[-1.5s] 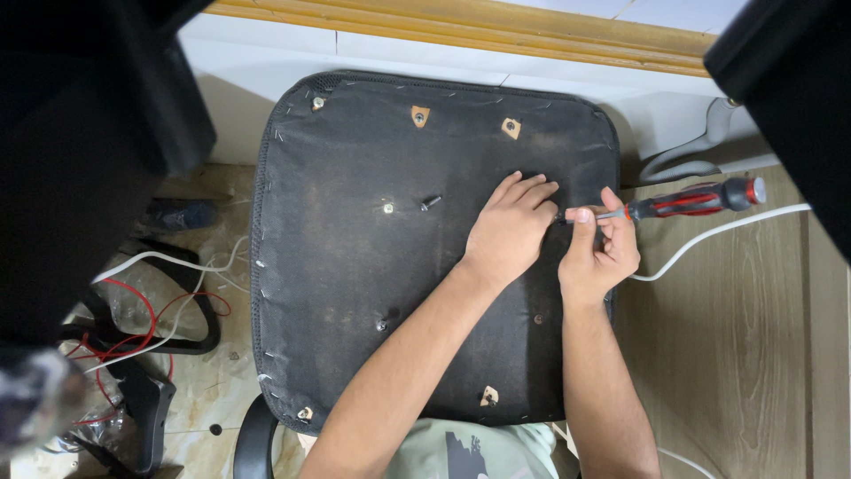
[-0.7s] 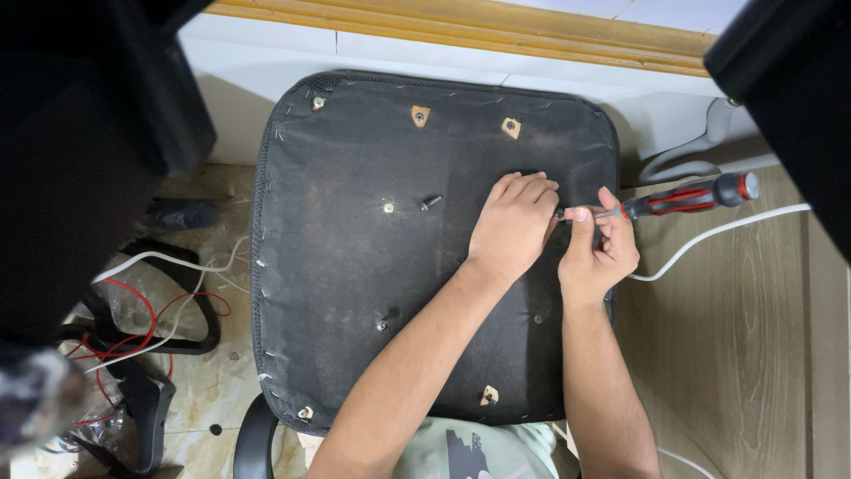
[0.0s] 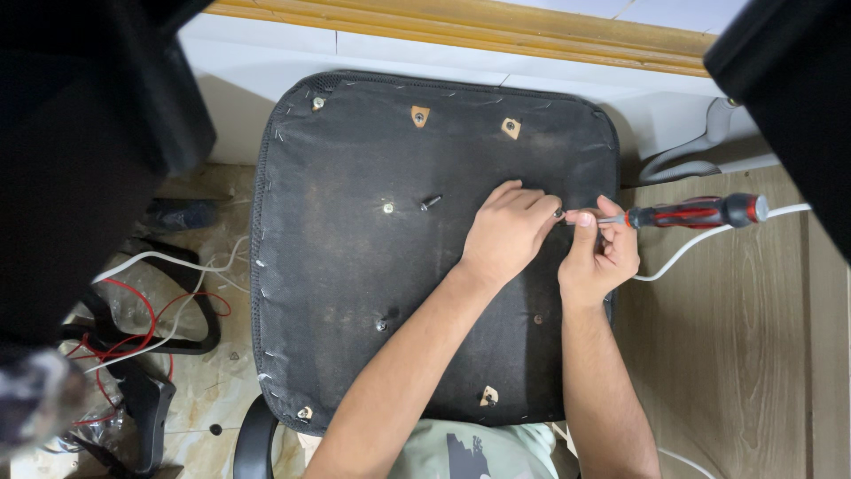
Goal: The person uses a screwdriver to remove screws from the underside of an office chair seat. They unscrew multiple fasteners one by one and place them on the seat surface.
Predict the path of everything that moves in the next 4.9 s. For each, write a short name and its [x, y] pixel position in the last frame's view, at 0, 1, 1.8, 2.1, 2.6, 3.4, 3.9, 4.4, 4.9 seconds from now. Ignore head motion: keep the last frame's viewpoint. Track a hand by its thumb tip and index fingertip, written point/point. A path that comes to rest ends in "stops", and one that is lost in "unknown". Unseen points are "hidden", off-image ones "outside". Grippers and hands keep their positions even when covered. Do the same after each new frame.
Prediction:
red and black screwdriver: [672, 214] [671, 236] [593, 224] [526, 196] [449, 177] [417, 185] [419, 182] [407, 192] [405, 185]
black screw: [558, 213] [473, 224] [430, 283] stops
left hand: [555, 216]/[552, 209] [471, 228]/[468, 218] [397, 222]/[405, 199] [381, 217]/[387, 200] [369, 211]/[381, 197] [391, 207]/[387, 203] [392, 207]/[384, 207] [393, 210]/[388, 214] [391, 200]/[384, 203]
right hand: [586, 215]/[599, 203] [607, 211]/[634, 197] [541, 221]/[544, 205] [475, 205]/[472, 191] [400, 192]/[401, 187] [376, 202]/[376, 178] [423, 203]/[401, 161] [448, 180]/[389, 190] [367, 207]/[371, 177]

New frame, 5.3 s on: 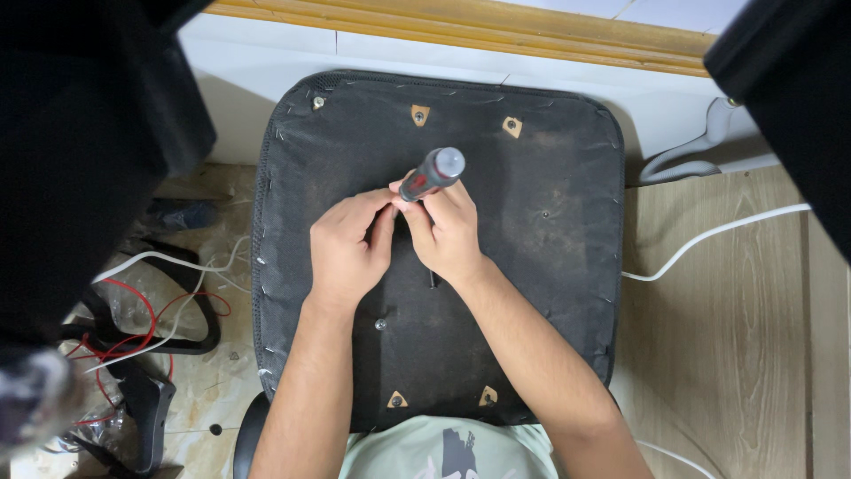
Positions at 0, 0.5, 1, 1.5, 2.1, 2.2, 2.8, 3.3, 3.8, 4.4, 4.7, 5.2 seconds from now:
red and black screwdriver: [429, 176] [423, 190] [411, 182] [408, 199] [426, 200] [423, 190] [438, 204] [425, 218] [403, 193] [433, 198] [413, 178] [425, 186]
left hand: [393, 203]/[396, 194] [395, 204]/[386, 201] [392, 205]/[389, 192] [390, 208]/[389, 185] [388, 206]/[389, 185] [387, 206]/[386, 185] [391, 211]/[390, 184] [386, 208]/[385, 182] [383, 204]/[386, 185] [387, 215]/[390, 186] [386, 211]/[383, 181] [387, 209]/[386, 188]
right hand: [399, 196]/[399, 190] [387, 205]/[391, 197] stops

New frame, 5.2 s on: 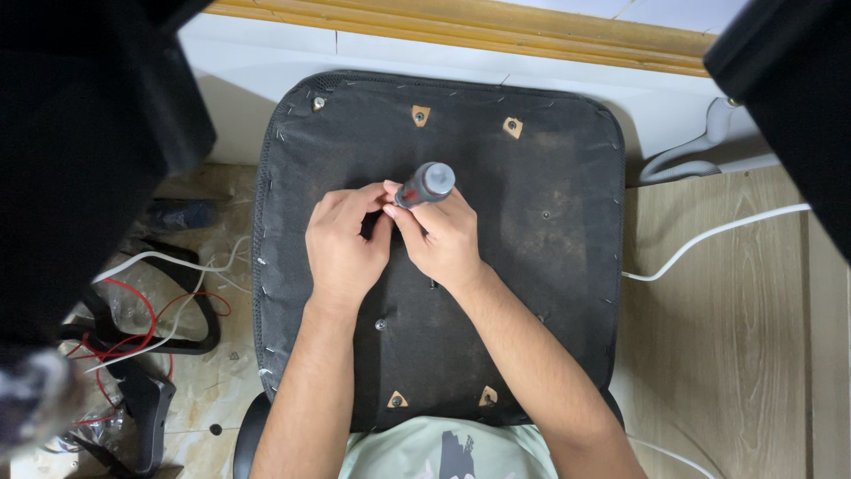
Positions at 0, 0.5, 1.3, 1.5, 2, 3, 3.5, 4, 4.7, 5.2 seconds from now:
red and black screwdriver: [424, 186] [417, 189] [425, 186] [425, 194] [440, 198] [397, 150] [357, 190] [366, 172] [394, 166] [399, 178]

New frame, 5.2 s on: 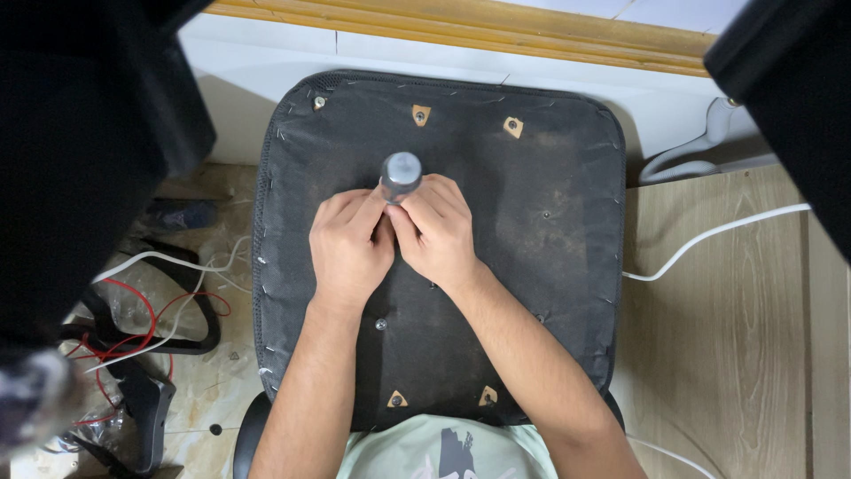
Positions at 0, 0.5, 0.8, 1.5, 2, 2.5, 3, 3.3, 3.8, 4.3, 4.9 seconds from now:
red and black screwdriver: [400, 178] [395, 161] [408, 165] [384, 175] [398, 178] [408, 168] [404, 182] [387, 183] [386, 174] [389, 205] [372, 194]

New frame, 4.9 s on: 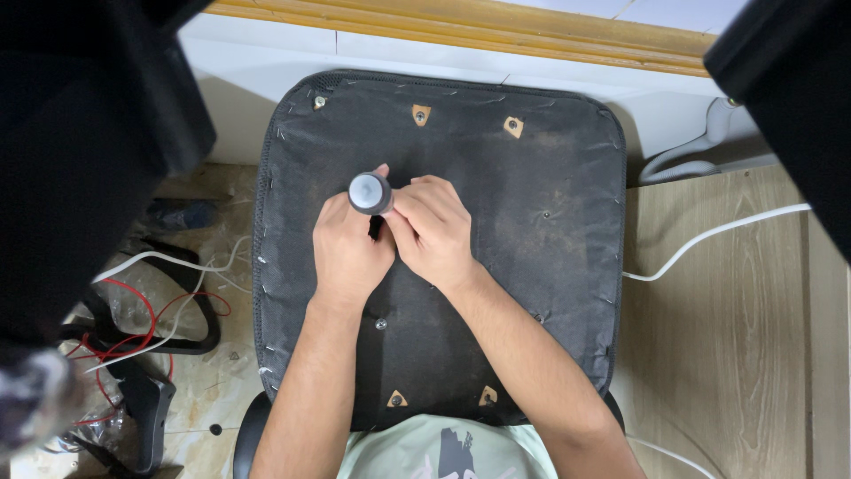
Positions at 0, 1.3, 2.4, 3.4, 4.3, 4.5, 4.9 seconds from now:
red and black screwdriver: [372, 194] [411, 202] [378, 185] [388, 201] [381, 177] [404, 163] [418, 152]
right hand: [385, 202]/[385, 199] [384, 203]/[382, 184] [383, 204]/[383, 199] [384, 205]/[390, 195] [383, 202]/[385, 191] [384, 198]/[393, 191] [390, 194]/[392, 183]

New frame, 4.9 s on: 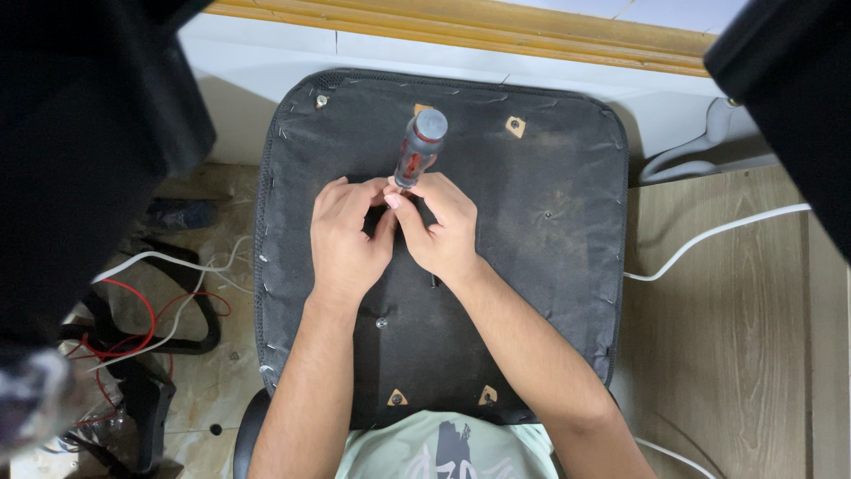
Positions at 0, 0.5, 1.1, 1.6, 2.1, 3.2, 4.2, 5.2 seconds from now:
red and black screwdriver: [418, 152] [405, 165] [415, 160] [416, 156] [407, 152] [394, 174] [417, 184] [503, 190]
right hand: [389, 194]/[392, 183] [382, 200]/[385, 184] [385, 199]/[390, 183] [385, 197]/[385, 177] [387, 195]/[386, 177] [383, 200]/[386, 194] [386, 204]/[386, 182] [435, 191]/[435, 178]

